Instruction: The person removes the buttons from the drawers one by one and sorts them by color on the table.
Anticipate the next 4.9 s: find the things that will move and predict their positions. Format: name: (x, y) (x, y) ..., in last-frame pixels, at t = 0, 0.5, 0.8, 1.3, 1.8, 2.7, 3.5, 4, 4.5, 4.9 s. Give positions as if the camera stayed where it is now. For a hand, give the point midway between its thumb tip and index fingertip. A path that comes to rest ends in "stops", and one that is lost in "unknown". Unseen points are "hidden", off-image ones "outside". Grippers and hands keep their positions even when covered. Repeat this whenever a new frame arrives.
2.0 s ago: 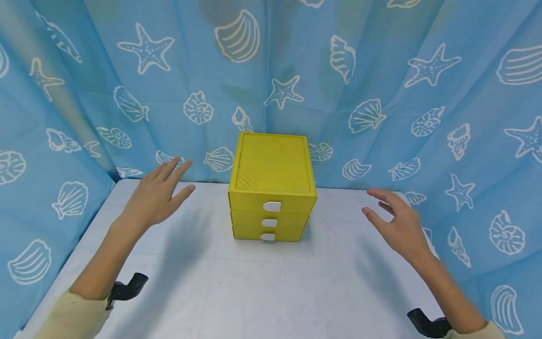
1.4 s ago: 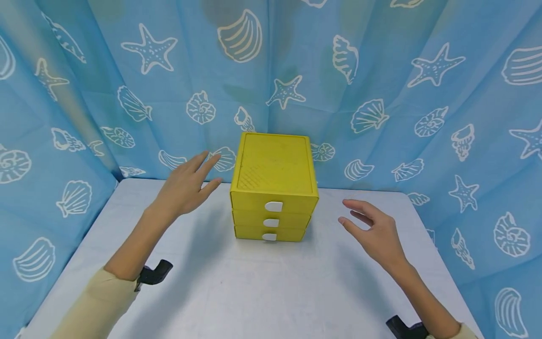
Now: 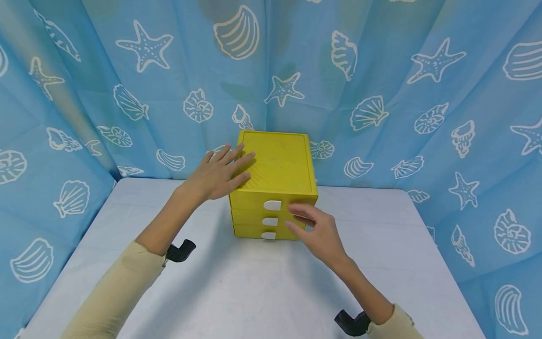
yellow drawer with white handle: (273, 202) (273, 202) (273, 202) (272, 202) (272, 203) (272, 216) (273, 231) (273, 237) stops
right hand: (291, 214) (284, 211) (282, 209) (279, 205) (279, 208) (280, 228) (281, 246) (282, 256) (282, 259) (286, 260)

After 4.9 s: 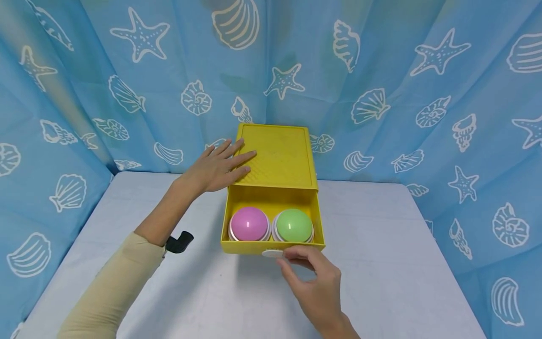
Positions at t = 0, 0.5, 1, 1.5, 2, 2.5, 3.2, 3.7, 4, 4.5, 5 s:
green button with white base: (294, 226) (294, 226) (294, 226) (294, 226) (292, 227) (292, 226) (295, 216) (310, 199) (327, 196) (348, 201) (353, 202)
right hand: (286, 255) (305, 223) (298, 214) (292, 222) (292, 225) (292, 225) (294, 212) (313, 195) (329, 193) (347, 196) (352, 197)

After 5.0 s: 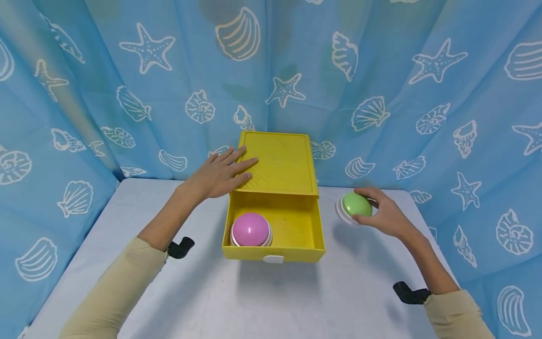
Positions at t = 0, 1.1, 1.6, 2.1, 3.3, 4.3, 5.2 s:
right hand: (353, 202) (353, 207) (352, 206) (351, 205) (325, 196) (261, 221) (254, 227)

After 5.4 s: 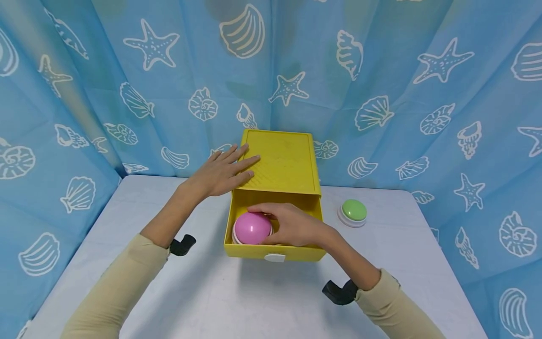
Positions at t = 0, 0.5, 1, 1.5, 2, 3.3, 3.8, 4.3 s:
pink button with white base: (252, 229) (256, 224) (274, 214) (313, 200) (355, 193) (386, 210) (386, 215) (385, 215)
right hand: (257, 225) (262, 219) (281, 209) (322, 195) (360, 190) (387, 204) (387, 208) (386, 209)

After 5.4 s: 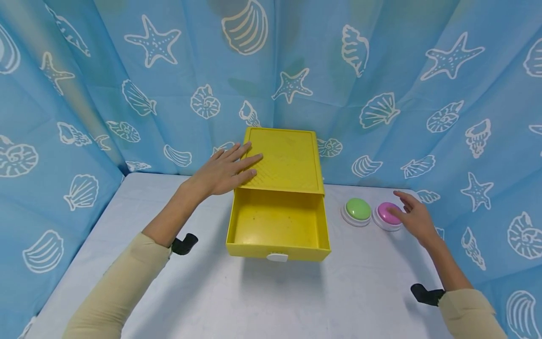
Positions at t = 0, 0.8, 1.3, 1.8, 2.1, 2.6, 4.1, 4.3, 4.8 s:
yellow drawer with white handle: (279, 236) (279, 236) (279, 236) (279, 236) (279, 236) (279, 236) (278, 219) (278, 217) (278, 210)
right hand: (390, 198) (363, 205) (333, 233) (302, 263) (293, 267) (289, 262) (287, 236) (286, 233) (286, 221)

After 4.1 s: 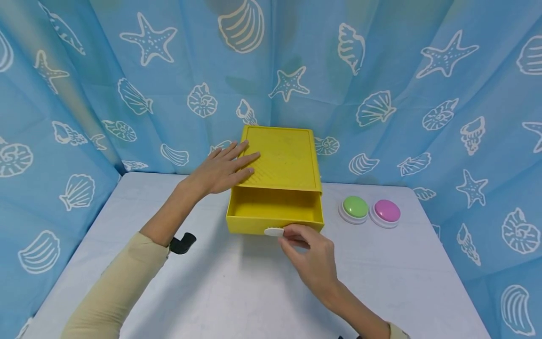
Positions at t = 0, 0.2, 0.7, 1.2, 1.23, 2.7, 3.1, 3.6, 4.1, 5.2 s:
yellow drawer with white handle: (275, 218) (275, 216) (276, 208) (276, 202) stops
right hand: (284, 234) (284, 231) (284, 219) (284, 209) (284, 208) (282, 214) (281, 218) stops

